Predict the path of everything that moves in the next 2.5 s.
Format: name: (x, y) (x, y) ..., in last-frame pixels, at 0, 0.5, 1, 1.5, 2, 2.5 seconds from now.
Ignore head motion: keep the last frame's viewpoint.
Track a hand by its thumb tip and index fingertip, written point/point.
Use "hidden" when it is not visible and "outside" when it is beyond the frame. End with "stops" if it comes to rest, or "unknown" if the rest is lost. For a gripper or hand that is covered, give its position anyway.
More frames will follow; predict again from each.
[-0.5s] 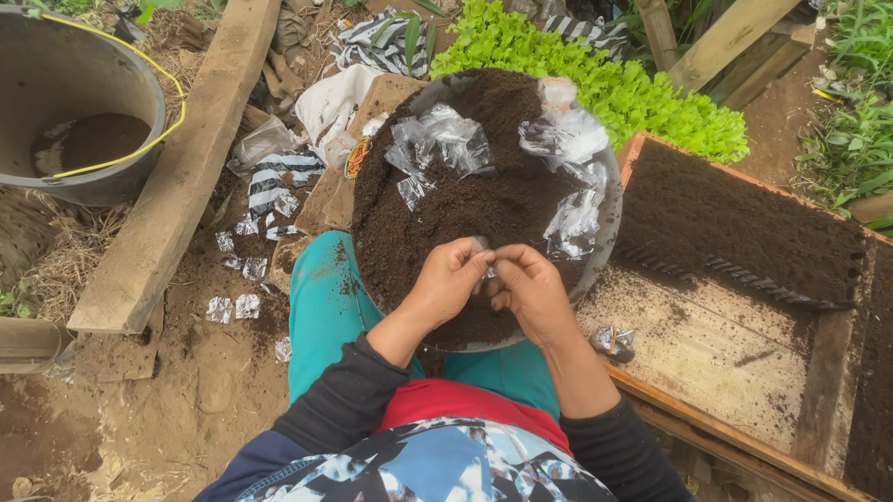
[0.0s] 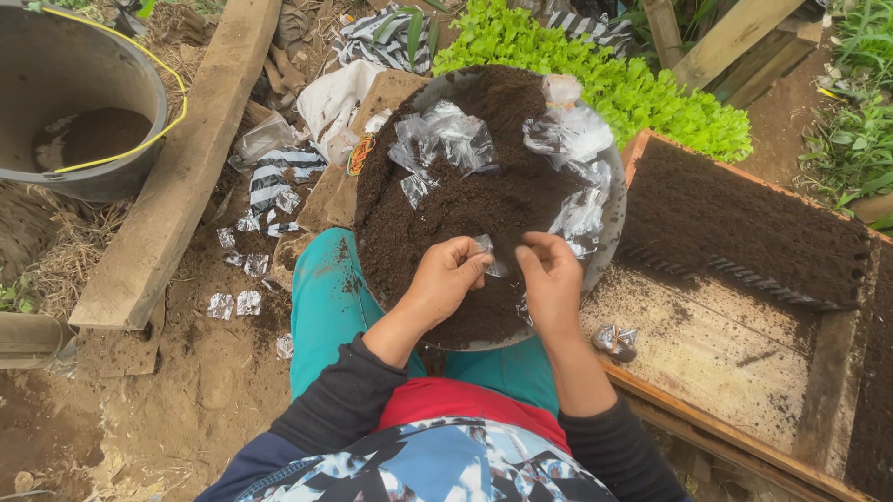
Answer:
small clear plastic bag: (488, 257) (490, 253) (443, 214) (478, 231) (492, 243) (465, 212)
handful of dark soil: hidden hidden hidden (522, 206) (529, 226) hidden
left hand: (488, 256)/(488, 267) (469, 260)/(475, 264) (434, 211)/(444, 190) (477, 232)/(483, 229) (483, 249)/(492, 253) (454, 207)/(466, 210)
right hand: (524, 247)/(525, 239) (506, 260)/(502, 251) (454, 246)/(464, 226) (533, 170)/(528, 159) (543, 201)/(540, 188) (473, 288)/(471, 273)

